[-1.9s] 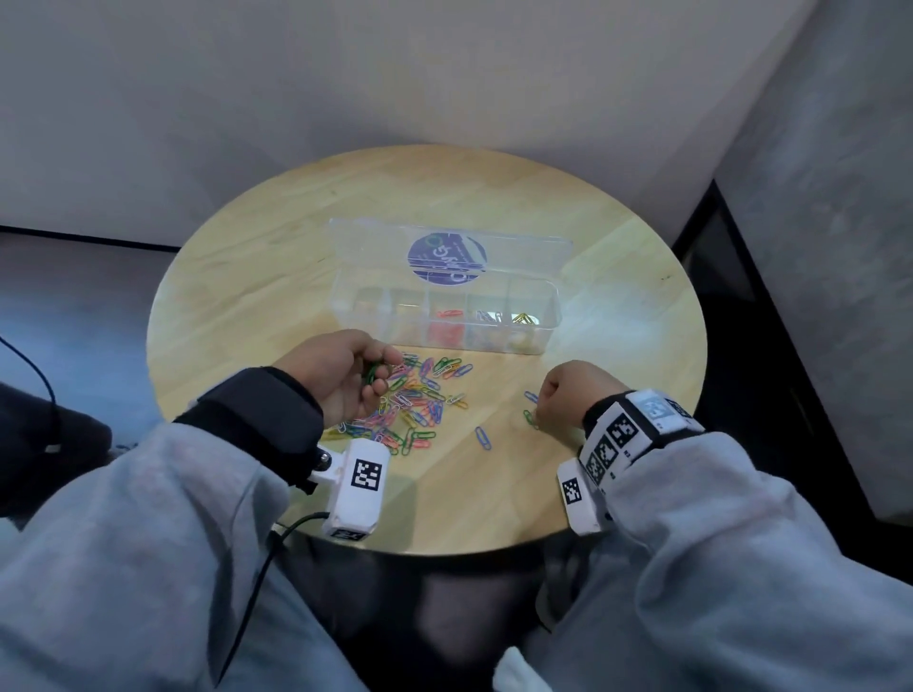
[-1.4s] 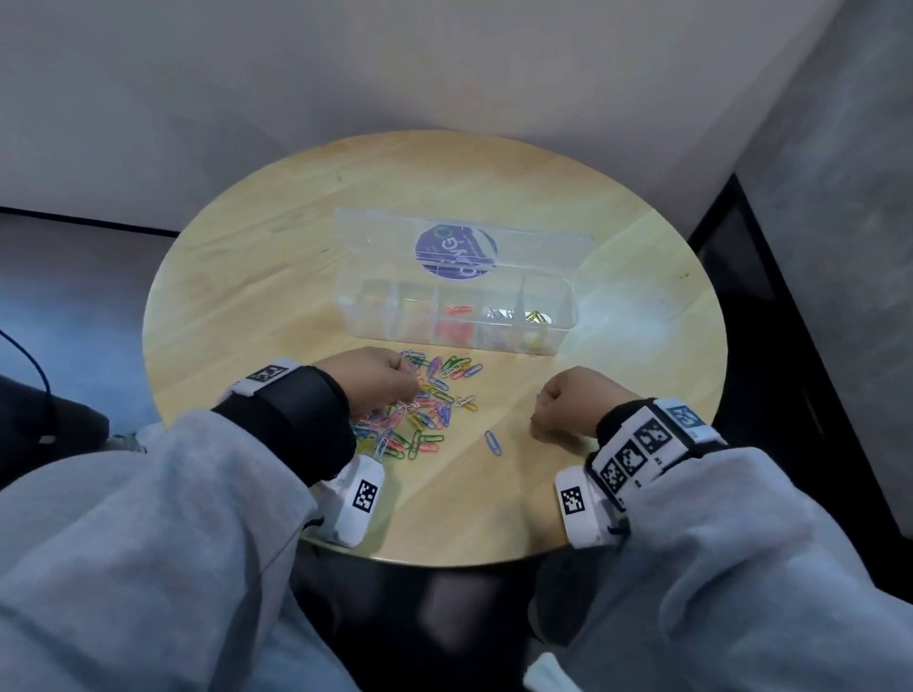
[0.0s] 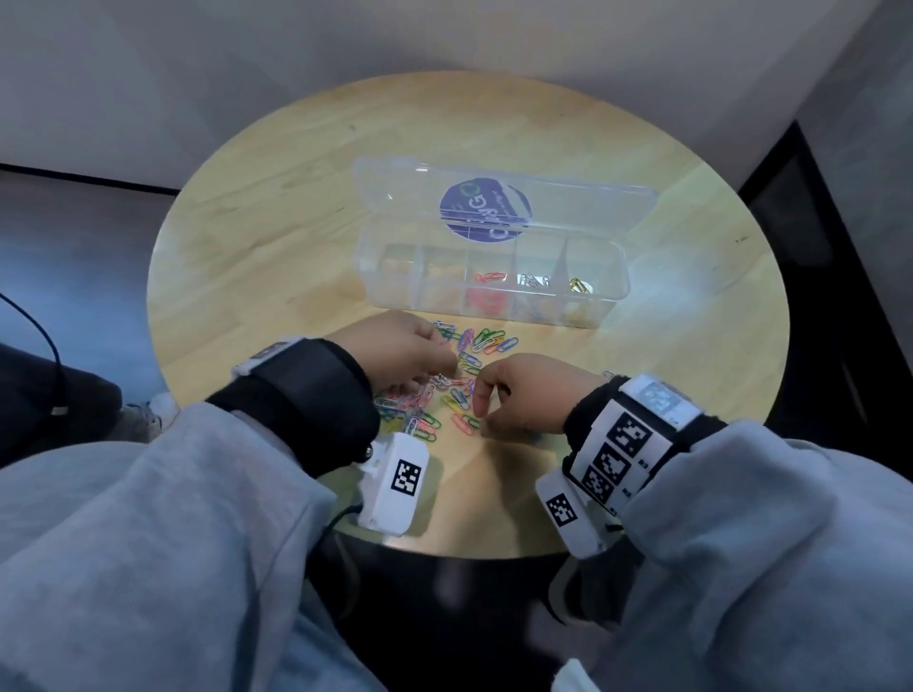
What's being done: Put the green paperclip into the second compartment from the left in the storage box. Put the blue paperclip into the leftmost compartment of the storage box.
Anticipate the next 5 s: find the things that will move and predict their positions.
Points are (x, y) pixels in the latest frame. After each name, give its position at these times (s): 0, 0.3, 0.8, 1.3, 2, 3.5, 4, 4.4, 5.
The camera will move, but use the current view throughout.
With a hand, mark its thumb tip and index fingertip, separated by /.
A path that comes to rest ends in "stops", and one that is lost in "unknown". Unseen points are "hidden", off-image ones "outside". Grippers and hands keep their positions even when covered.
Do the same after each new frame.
bunch of green paperclips: hidden hidden (415, 323) (414, 269) (439, 273) stops
bunch of green paperclips: hidden hidden hidden (522, 314) (446, 273) stops
left hand: (459, 374)/(446, 366) (447, 349)/(436, 332) (415, 261)/(442, 288) (392, 184)/(439, 224) (395, 158)/(444, 187) (505, 363)/(497, 357) (536, 356)/(542, 350) (543, 396)/(557, 388) (516, 404)/(512, 395)
right hand: (482, 424)/(476, 415) (476, 423)/(474, 421) (500, 368)/(501, 353) (515, 292)/(494, 287) (471, 234)/(445, 219) (579, 372)/(600, 380) (599, 381)/(606, 385) (626, 343)/(611, 347) (585, 335)/(609, 347)

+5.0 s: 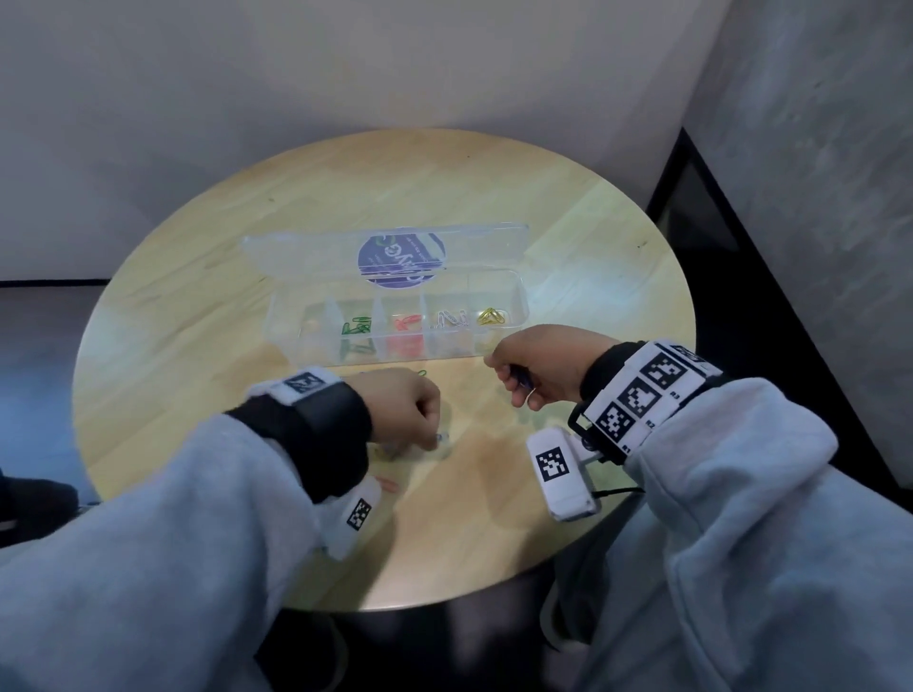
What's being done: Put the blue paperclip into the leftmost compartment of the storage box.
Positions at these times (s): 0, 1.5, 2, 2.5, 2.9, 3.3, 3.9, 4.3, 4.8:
bunch of blue paperclips: hidden hidden hidden (294, 401) (315, 393) (307, 358) (269, 325) (269, 321) (310, 329)
bunch of blue paperclips: (522, 378) hidden (463, 407) (452, 401) (443, 397) (434, 392) (444, 382) (359, 321) (321, 312)
left hand: (434, 443)/(425, 436) (378, 439)/(384, 434) (368, 439)/(356, 433) (300, 393)/(318, 381) (309, 378)/(326, 366) (289, 342)/(298, 333) (237, 289)/(257, 291) (220, 271)/(247, 289) (219, 237)/(281, 252)
right hand: (487, 365)/(505, 374) (429, 424)/(427, 425) (438, 401)/(421, 411) (406, 437)/(398, 430) (404, 444)/(400, 439) (417, 418)/(411, 414) (401, 371)/(395, 382) (313, 305)/(308, 313) (300, 294)/(291, 291)

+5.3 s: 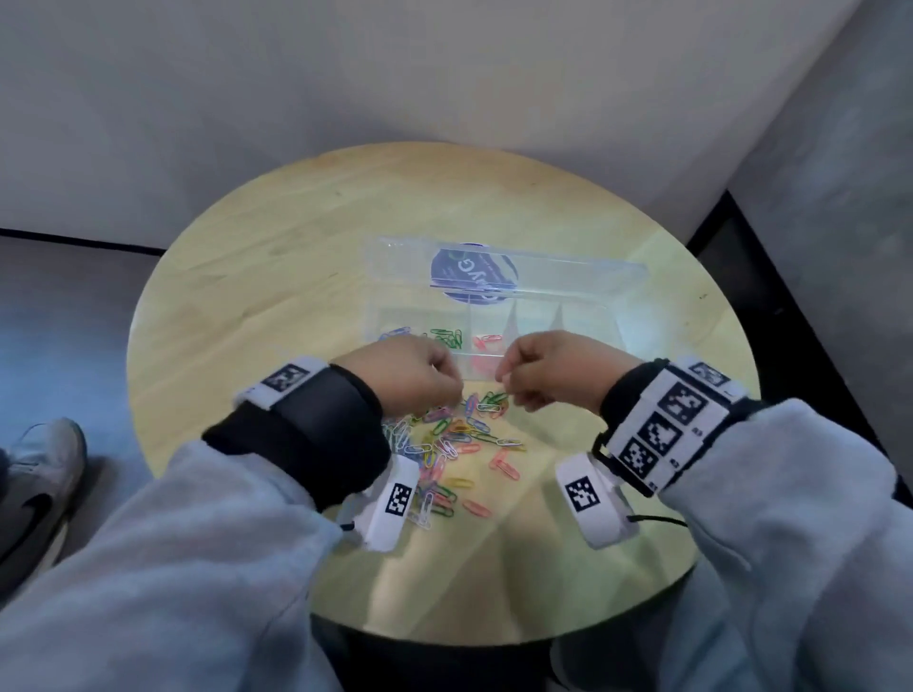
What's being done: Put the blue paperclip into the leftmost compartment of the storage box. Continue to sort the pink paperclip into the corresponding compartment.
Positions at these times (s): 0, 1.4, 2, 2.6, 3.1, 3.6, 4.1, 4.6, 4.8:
left hand: (460, 392)/(463, 391) (471, 416)/(469, 411) (478, 456)/(492, 439) (495, 509)/(486, 489) (483, 497)/(463, 487) (413, 389)/(401, 380) (414, 436)/(410, 438) (422, 475)/(422, 465) (425, 471)/(424, 463)
right hand: (506, 381)/(501, 385) (550, 417)/(543, 405) (542, 418)/(509, 410) (528, 426)/(523, 422) (521, 431)/(531, 429) (509, 436)/(516, 428) (514, 407)/(503, 414) (491, 410)/(466, 397) (485, 411)/(478, 408)

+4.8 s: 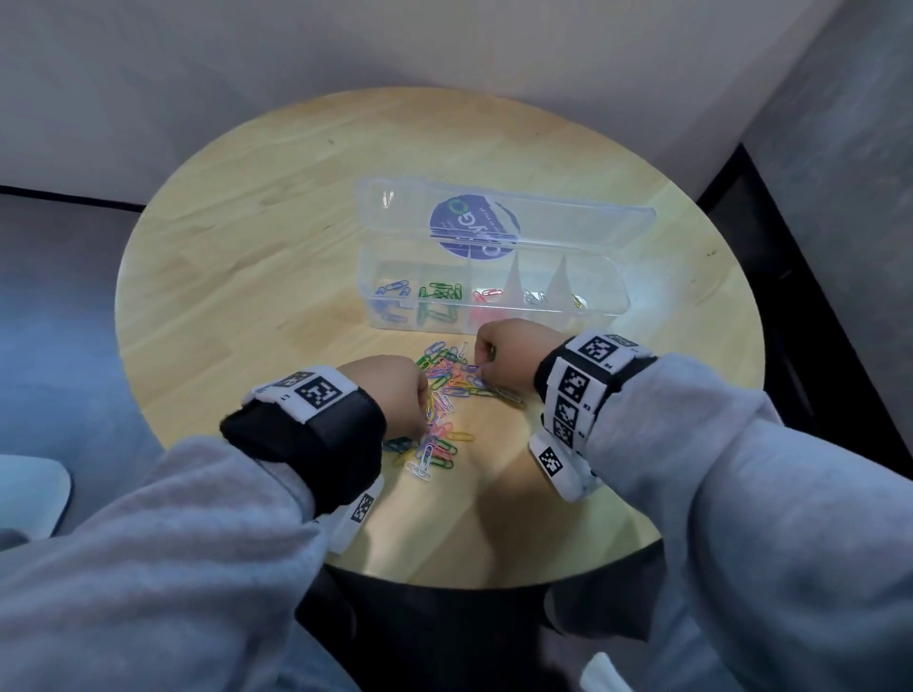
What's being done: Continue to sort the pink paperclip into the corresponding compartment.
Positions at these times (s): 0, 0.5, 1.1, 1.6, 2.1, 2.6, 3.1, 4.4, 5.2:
bunch of pink paperclips: hidden hidden (511, 389) hidden hidden hidden hidden (513, 426) (521, 391)
left hand: (424, 426)/(423, 417) (417, 365)/(418, 356) (422, 332)/(434, 356) (385, 409)/(391, 403) (392, 421)/(400, 418) (389, 421)/(393, 417) (389, 421)/(389, 413) (413, 359)/(436, 350) (428, 321)/(447, 332)
right hand: (485, 366)/(478, 364) (479, 379)/(511, 385) (508, 383)/(484, 388) (450, 421)/(457, 415) (450, 430)/(441, 428) (472, 423)/(467, 418) (463, 427)/(461, 420) (481, 433)/(482, 420) (495, 377)/(495, 390)

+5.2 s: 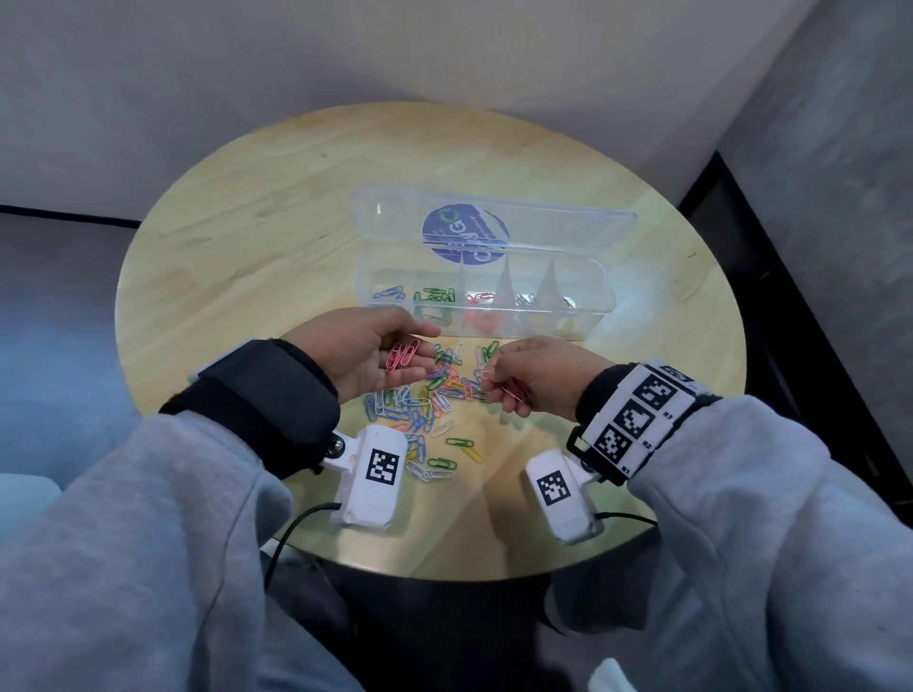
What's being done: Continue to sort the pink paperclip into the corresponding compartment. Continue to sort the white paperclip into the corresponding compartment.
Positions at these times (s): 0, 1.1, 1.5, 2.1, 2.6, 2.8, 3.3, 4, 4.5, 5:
bunch of pink paperclips: (402, 354) (478, 282) (480, 299) stops
bunch of pink paperclips: (515, 390) (518, 279) (486, 300) stops
left hand: (424, 322)/(442, 332) (449, 189)/(505, 227) (487, 253)/(499, 270) (459, 348)/(455, 347) (461, 353)/(453, 350) (470, 353)/(461, 353) (466, 358)/(458, 358) (469, 371)/(467, 371) (453, 346)/(472, 341) (359, 345)/(370, 346)
right hand: (489, 375)/(490, 388) (531, 256)/(508, 248) (532, 290)/(514, 271) (507, 390)/(512, 379) (508, 392)/(505, 391) (516, 398)/(508, 399) (579, 361)/(582, 358) (563, 359)/(561, 363) (541, 357)/(554, 364) (483, 399)/(505, 398)

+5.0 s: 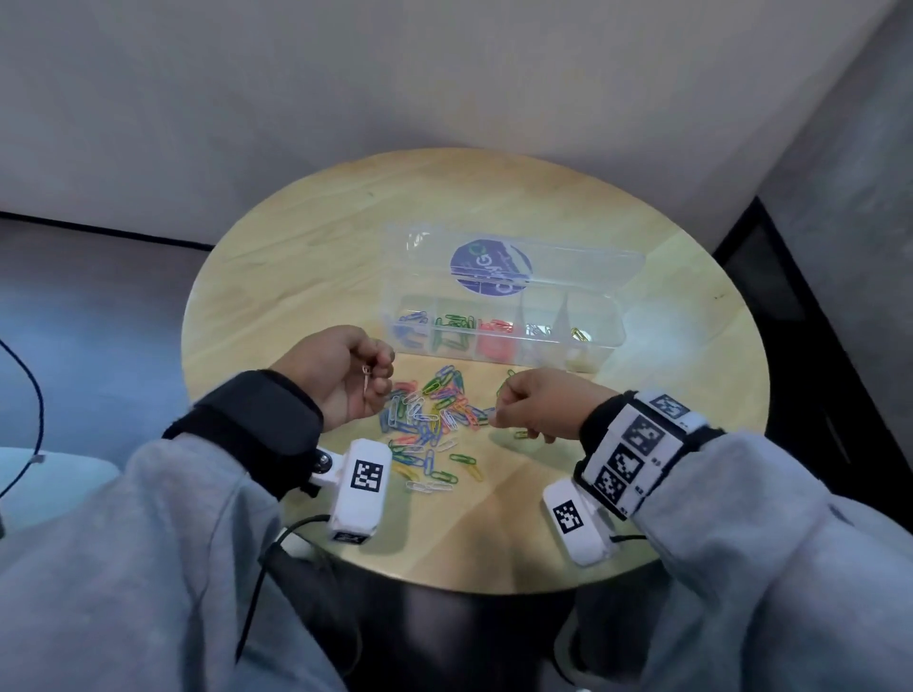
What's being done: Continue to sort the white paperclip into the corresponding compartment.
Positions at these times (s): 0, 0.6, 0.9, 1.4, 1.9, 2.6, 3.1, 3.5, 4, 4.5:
bunch of white paperclips: (367, 377) (370, 374) (372, 373) (375, 371) hidden hidden (383, 395) (398, 372) (478, 345) (546, 328)
bunch of white paperclips: hidden hidden hidden hidden (488, 411) (493, 425) (497, 436) (526, 387) (569, 318) (551, 329)
left hand: (375, 359)/(383, 360) (398, 418)/(387, 409) (400, 424)/(393, 420) (379, 362)/(382, 361) (391, 366)/(388, 377) (405, 428)/(398, 420) (412, 383)/(411, 382) (407, 356)/(425, 350) (491, 291)/(516, 322) (549, 250)/(558, 286)
right hand: (485, 418)/(505, 419) (451, 413)/(451, 417) (457, 416)/(456, 415) (474, 406)/(478, 408) (480, 399)/(469, 402) (464, 428)/(463, 429) (473, 424)/(478, 418) (521, 372)/(506, 372) (583, 295)/(554, 296) (589, 288)/(568, 290)

